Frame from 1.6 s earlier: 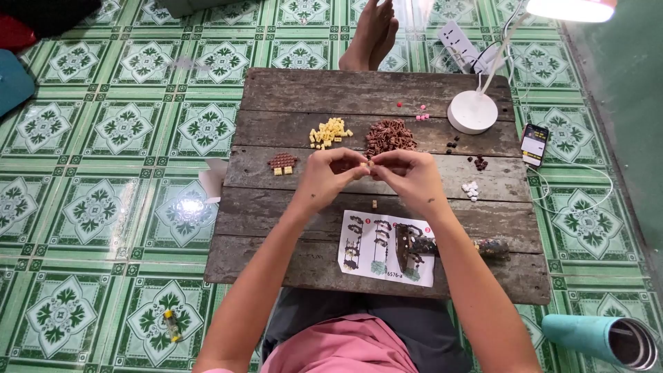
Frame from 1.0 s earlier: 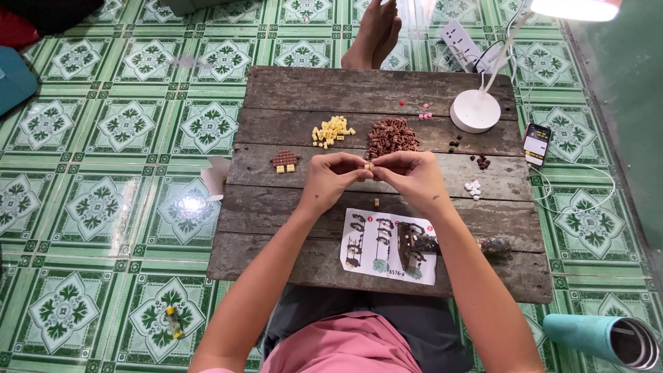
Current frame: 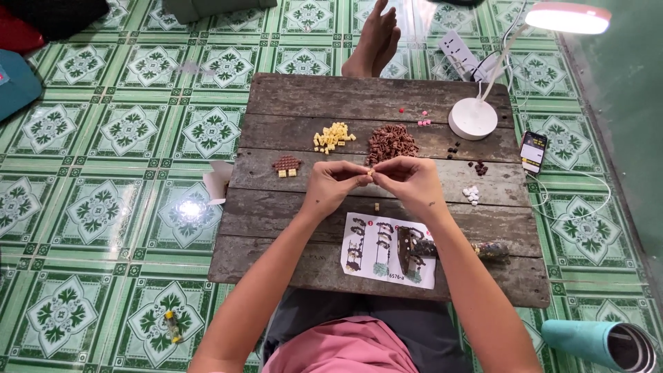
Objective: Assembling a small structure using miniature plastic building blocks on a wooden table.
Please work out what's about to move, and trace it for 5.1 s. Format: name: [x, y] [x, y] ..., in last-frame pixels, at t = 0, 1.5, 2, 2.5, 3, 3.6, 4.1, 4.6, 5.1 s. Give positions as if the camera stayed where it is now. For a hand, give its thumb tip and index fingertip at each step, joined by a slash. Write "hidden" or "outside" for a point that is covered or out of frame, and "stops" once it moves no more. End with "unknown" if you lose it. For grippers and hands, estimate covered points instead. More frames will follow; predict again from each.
small yellow block: [377, 207] [377, 207] [377, 207] [377, 207] [377, 207] [376, 187] [374, 168] stops
left hand: [374, 176]/[371, 166] [375, 174]/[371, 164] [376, 171]/[371, 162] [377, 174]/[373, 164] [374, 174]/[372, 165] [364, 168]/[366, 158] [372, 172]/[372, 160] stops
right hand: [373, 177]/[373, 166] [374, 177]/[374, 166] [377, 173]/[375, 162] [376, 174]/[375, 163] [373, 173]/[373, 166] [377, 201]/[374, 193] [378, 173]/[378, 162] stops

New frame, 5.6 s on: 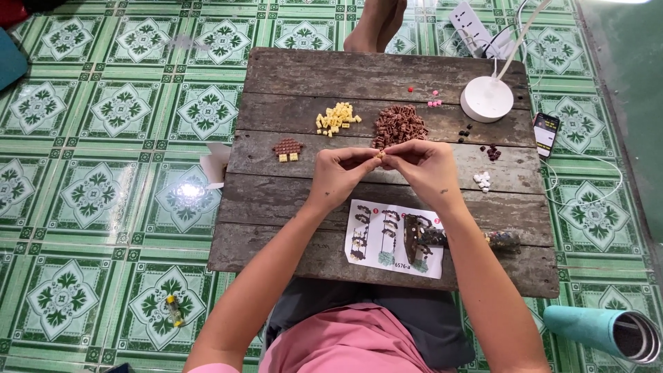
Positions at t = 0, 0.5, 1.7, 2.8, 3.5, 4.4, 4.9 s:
yellow block assembly: [379, 154] [380, 154] [341, 160] [337, 214] [350, 232] stops
small yellow block: [382, 153] [383, 153] [412, 156] [384, 170] [393, 188] stops
left hand: [383, 156]/[380, 144] [383, 156]/[380, 144] [353, 151]/[363, 147] [340, 217]/[338, 207] [347, 235]/[350, 229] stops
right hand: [385, 159]/[385, 150] [386, 157]/[384, 148] [414, 158]/[414, 151] [378, 172]/[375, 169] [376, 233]/[373, 233] [360, 230]/[358, 233] [362, 234]/[362, 232]

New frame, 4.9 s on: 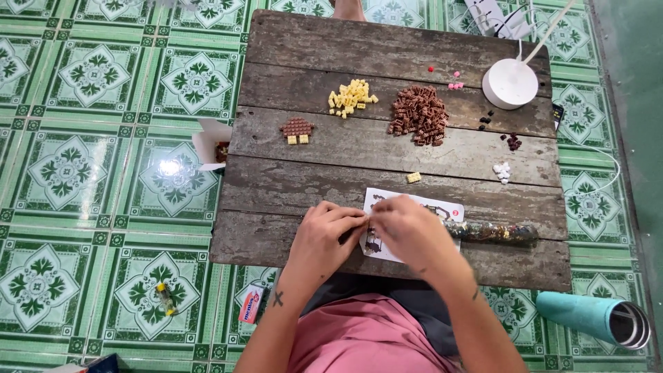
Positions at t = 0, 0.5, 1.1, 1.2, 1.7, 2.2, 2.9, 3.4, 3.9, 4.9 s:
yellow block assembly: [367, 220] [369, 220] [370, 224] [370, 224] [370, 225] [370, 223] [358, 210] [358, 209] [362, 212] [367, 217]
small yellow block: [413, 177] [403, 189] [379, 225] [377, 225] [375, 226] [377, 225] [366, 207] [367, 206] [371, 209] [374, 216]
tiny brown block: hidden hidden hidden hidden hidden hidden [396, 132] [419, 169] [427, 173] [429, 168]
left hand: [363, 225]/[367, 222] [363, 224]/[367, 217] [364, 228]/[367, 225] [364, 228]/[367, 226] [364, 228]/[366, 226] [361, 226]/[365, 223] [350, 213]/[358, 203] [352, 211]/[359, 202] [356, 214]/[361, 205] [359, 220]/[366, 215]
right hand: [374, 224]/[373, 222] [403, 196]/[404, 187] [388, 230]/[382, 225] [384, 229]/[379, 224] [383, 230]/[377, 224] [412, 161]/[409, 157] [404, 137]/[401, 133] [423, 174]/[422, 167] [430, 176]/[429, 171] [394, 222]/[391, 222]

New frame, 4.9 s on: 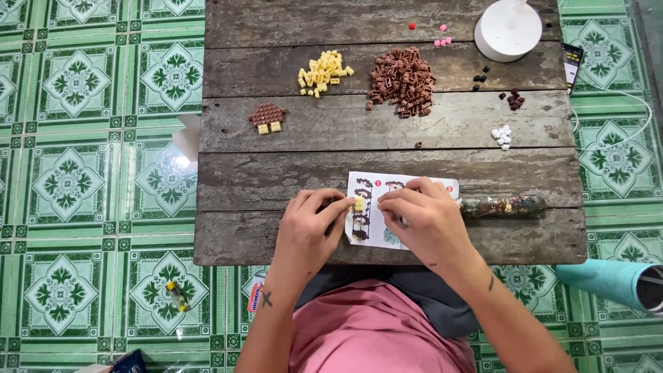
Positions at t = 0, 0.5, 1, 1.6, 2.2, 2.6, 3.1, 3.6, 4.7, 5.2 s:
small brown block piece: hidden hidden hidden hidden hidden hidden [386, 93] [393, 106] stops
left hand: [345, 209]/[352, 203] [349, 209]/[355, 205] [349, 211]/[358, 206] [362, 221]/[371, 213] [365, 222]/[371, 213] [365, 220]/[369, 212] [367, 129]/[367, 115] [362, 120]/[355, 125] [394, 112]/[388, 99] [393, 113]/[389, 100]
right hand: [385, 206]/[380, 207] [388, 208]/[385, 212] [389, 209]/[385, 211] [383, 209]/[380, 213] [378, 210]/[378, 213] [393, 153]/[393, 156] [390, 97]/[391, 89] [398, 119]/[392, 106] [394, 118]/[391, 104] [394, 115]/[390, 99]

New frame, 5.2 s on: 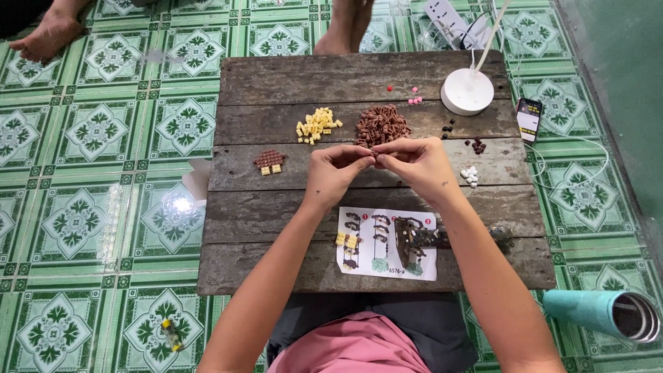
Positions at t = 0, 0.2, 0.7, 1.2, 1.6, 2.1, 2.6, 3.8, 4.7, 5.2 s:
small brown block piece: [374, 154] [374, 154] [374, 154] [372, 153] [373, 154] [373, 154] [372, 153] [374, 152] [370, 213] [361, 235]
left hand: [376, 157]/[372, 147] [376, 157]/[372, 147] [376, 156]/[373, 146] [377, 156]/[372, 147] [376, 156]/[372, 147] [375, 157]/[372, 147] [375, 156]/[371, 146] [376, 156]/[372, 147] [362, 230]/[365, 221] [352, 244]/[352, 237]
right hand: [377, 159]/[372, 146] [378, 157]/[375, 147] [378, 159]/[376, 150] [376, 156]/[375, 148] [378, 159]/[375, 150] [377, 160]/[374, 149] [377, 158]/[375, 148] [377, 157]/[377, 147] [374, 220]/[372, 220] [366, 234]/[365, 234]

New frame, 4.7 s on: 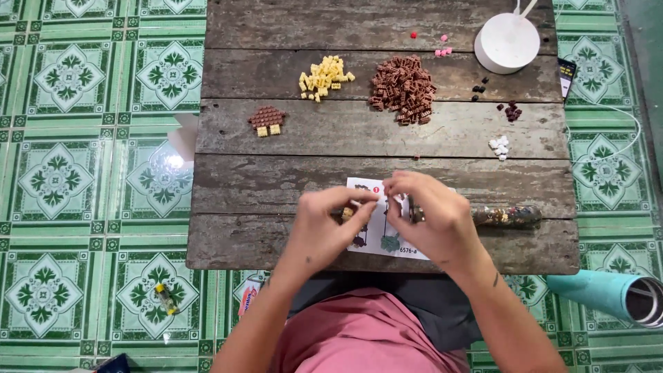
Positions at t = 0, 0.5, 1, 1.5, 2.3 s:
yellow block assembly: [347, 213] [362, 214] stops
small brown block piece: [385, 188] [374, 211] stops
left hand: [374, 206]/[379, 196] [360, 220]/[361, 213] stops
right hand: [388, 195]/[387, 196] [377, 210]/[376, 210] [375, 214]/[370, 211] stops

